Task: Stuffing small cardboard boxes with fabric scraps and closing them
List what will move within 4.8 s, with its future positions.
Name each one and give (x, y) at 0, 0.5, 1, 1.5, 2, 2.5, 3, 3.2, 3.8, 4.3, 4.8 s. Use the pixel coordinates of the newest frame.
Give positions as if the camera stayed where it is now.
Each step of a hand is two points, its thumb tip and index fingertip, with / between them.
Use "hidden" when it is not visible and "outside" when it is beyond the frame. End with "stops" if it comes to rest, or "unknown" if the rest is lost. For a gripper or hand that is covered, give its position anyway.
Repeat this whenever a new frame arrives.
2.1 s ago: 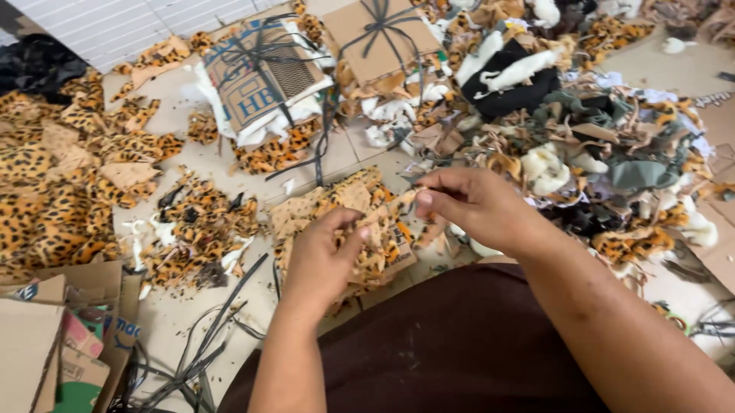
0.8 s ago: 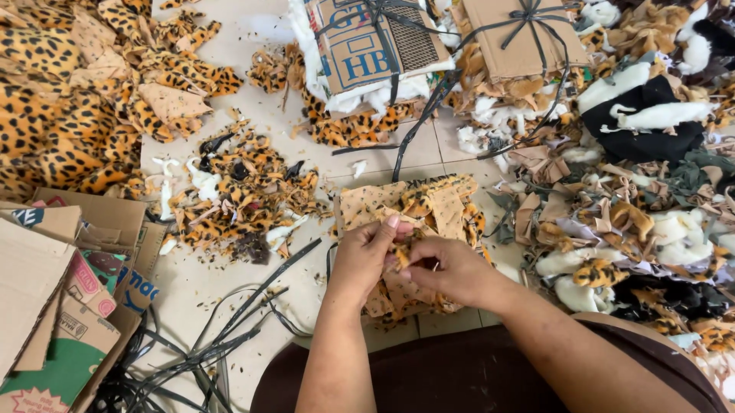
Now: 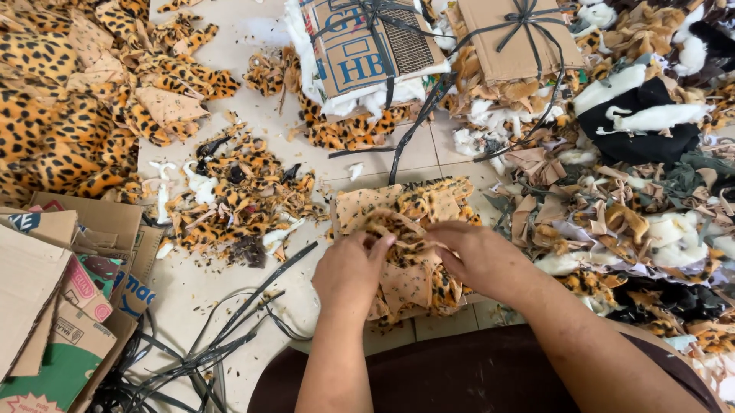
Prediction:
black fabric piece: (637, 126) (637, 126) (637, 126) (637, 126) (637, 126) (637, 126) (637, 126) (637, 126) (637, 126) (623, 159) (705, 234)
white fluffy strip: (658, 118) (658, 118) (658, 118) (658, 118) (658, 118) (658, 118) (658, 118) (658, 118) (658, 118) (646, 150) hidden
heap of mixed fabric scraps: (637, 235) (637, 235) (637, 235) (637, 235) (637, 235) (637, 235) (637, 235) (657, 238) (668, 250) (671, 258) (699, 281)
left hand: (396, 237)/(374, 248) (405, 239)/(398, 208) (413, 236)/(402, 201) (420, 228)/(403, 197) (414, 242)/(404, 213) (487, 261)/(476, 219) outside outside (714, 270)/(698, 222) (657, 269)/(662, 233) (726, 280)/(699, 256)
right hand: (439, 246)/(423, 241) (415, 246)/(412, 211) (445, 216)/(440, 189) (469, 201)/(467, 189) (422, 235)/(428, 202) (582, 311)/(530, 247) outside (669, 292)/(686, 274) outside (635, 196)/(645, 174) (726, 297)/(734, 250)

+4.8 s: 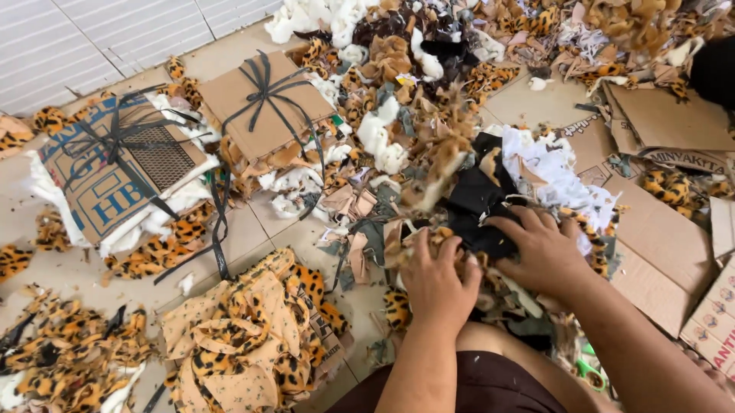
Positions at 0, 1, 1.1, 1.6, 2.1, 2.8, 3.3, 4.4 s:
wide leopard-print fabric scrap: hidden hidden hidden hidden hidden (355, 161) (470, 233) (445, 184)
black fabric piece: (480, 206) (485, 187) stops
heap of mixed fabric scraps: (505, 241) (490, 227) (490, 227) (486, 226) (476, 234) (442, 208) (475, 224) (485, 208)
left hand: (472, 258)/(458, 241) (377, 222)/(349, 200) (380, 234)/(361, 207) (414, 286)/(407, 257) (370, 325)/(361, 296) (385, 296)/(381, 271) (398, 306)/(390, 273) (428, 173)/(430, 155)
right hand: (496, 262)/(487, 220) (405, 154)/(396, 150) (408, 168)/(401, 154) (477, 256)/(483, 225) (419, 215)/(416, 190) (364, 177)/(365, 171) (481, 257)/(483, 250) (524, 253)/(515, 224)

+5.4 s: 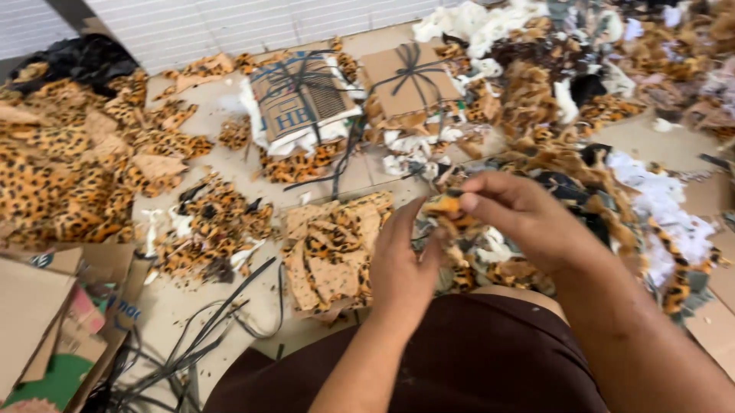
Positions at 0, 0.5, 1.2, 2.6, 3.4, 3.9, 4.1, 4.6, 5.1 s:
wide leopard-print fabric scrap: (443, 211) (310, 220) (342, 221) (332, 221) stops
small leopard-print fabric scrap: hidden hidden hidden hidden (494, 175) (516, 167) (500, 180) (402, 227) (383, 259)
left hand: (440, 232)/(418, 198) (302, 228)/(283, 201) (296, 234)/(297, 222) (337, 240)/(324, 217) (483, 233)/(486, 215) (484, 280)/(475, 285) (488, 266)/(479, 266) (395, 230)/(433, 240) (377, 256)/(384, 260)
right hand: (465, 198)/(458, 195) (286, 192)/(284, 196) (354, 193)/(356, 190) (337, 235)/(332, 212) (496, 185)/(488, 176) (536, 163)/(534, 164) (525, 175)/(522, 179) (410, 251)/(417, 249) (383, 244)/(384, 245)

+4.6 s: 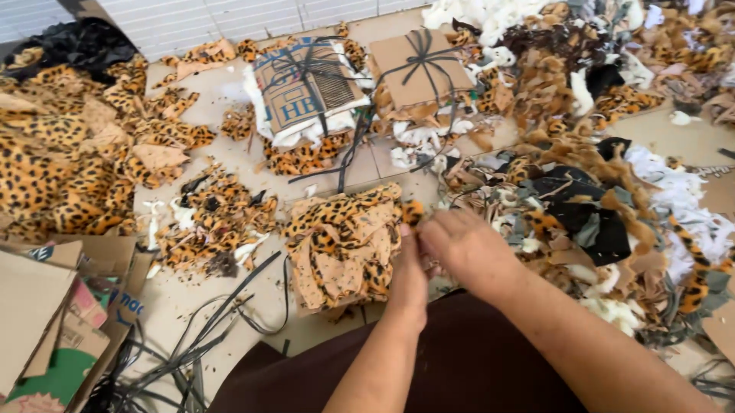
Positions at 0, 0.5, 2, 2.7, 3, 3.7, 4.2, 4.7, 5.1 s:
small leopard-print fabric scrap: (413, 218) (392, 251) hidden hidden hidden hidden hidden hidden hidden
long leopard-print fabric strip: hidden (550, 226) (550, 226) (550, 226) (602, 182) (572, 196) (534, 202) (422, 220) (358, 251)
black fabric piece: (580, 212) (580, 212) (580, 212) (580, 212) (623, 148) (607, 174) (606, 183) stops
heap of mixed fabric scraps: (580, 224) (580, 224) (580, 224) (562, 230) (566, 233) (579, 225) stops
left hand: (407, 221)/(445, 232) (386, 248)/(394, 251) (375, 238)/(354, 211) (424, 259)/(417, 225) (448, 259)/(447, 228) (589, 192)/(570, 189) (537, 172)/(529, 189) (410, 249)/(402, 251) (320, 265)/(314, 266)
right hand: (421, 243)/(428, 241) (393, 235)/(393, 237) (439, 199)/(429, 190) (595, 259)/(589, 221) (654, 178)/(660, 149) (590, 243)/(611, 210) (596, 204)/(579, 195) (426, 204)/(429, 212) (385, 225)/(389, 222)

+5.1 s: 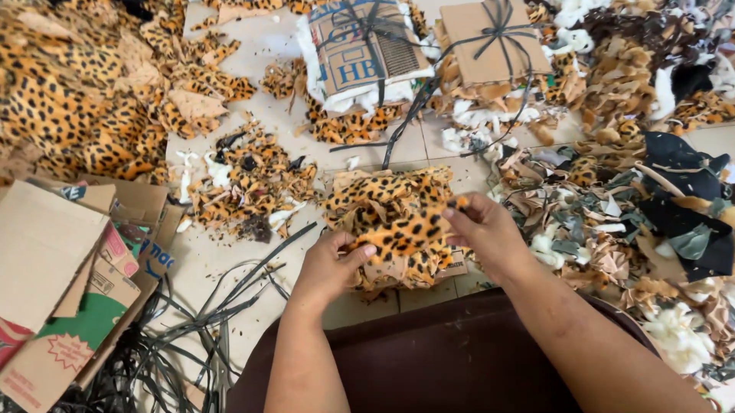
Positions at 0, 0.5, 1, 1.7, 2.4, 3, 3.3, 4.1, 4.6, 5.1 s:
long leopard-print fabric strip: (408, 234) (406, 255) (399, 259) (419, 258) (419, 258) (419, 258) hidden hidden hidden hidden
small orange leopard-print scrap: hidden hidden hidden hidden (611, 260) (549, 238) (445, 236) hidden hidden hidden
left hand: (373, 245)/(362, 244) (361, 253)/(352, 255) (354, 259)/(339, 252) (405, 263)/(392, 227) (609, 260)/(605, 244) (568, 245)/(539, 234) (456, 238)/(448, 232) (423, 229)/(411, 194) (365, 211)/(321, 194) (379, 231)/(327, 208)
right hand: (446, 212)/(448, 209) (450, 246)/(451, 239) (448, 246)/(452, 232) (441, 257)/(430, 230) (620, 264)/(618, 254) (581, 256)/(567, 242) (472, 236)/(467, 241) (464, 201)/(463, 204) (445, 197)/(452, 188) (433, 221)/(438, 203)

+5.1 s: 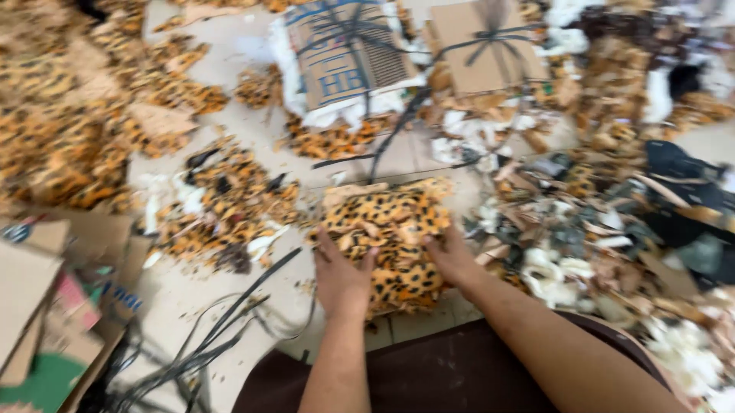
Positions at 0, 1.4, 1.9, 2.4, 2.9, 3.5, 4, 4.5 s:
leopard-print fabric patch: hidden (682, 203) (578, 257) (354, 250) (334, 239) (371, 216) hidden hidden
black fabric piece: (689, 206) (689, 206) (689, 206) (689, 206) (689, 206) (689, 206) (689, 206) (654, 184)
heap of mixed fabric scraps: (614, 241) (614, 241) (614, 241) (614, 241) (614, 241) (614, 241) (614, 241) (623, 257)
left hand: (375, 254)/(317, 232) (663, 209)/(651, 209) (563, 257)/(562, 241) (356, 281)/(347, 290) (315, 263)/(309, 254) (386, 256)/(372, 228) (457, 285)/(452, 248) (644, 271)/(623, 234)
right hand: (430, 239)/(434, 218) (671, 199)/(656, 192) (620, 235)/(576, 212) (372, 239)/(365, 205) (359, 215)/(341, 200) (392, 248)/(386, 221) (608, 261)/(619, 207) (610, 260)/(602, 239)

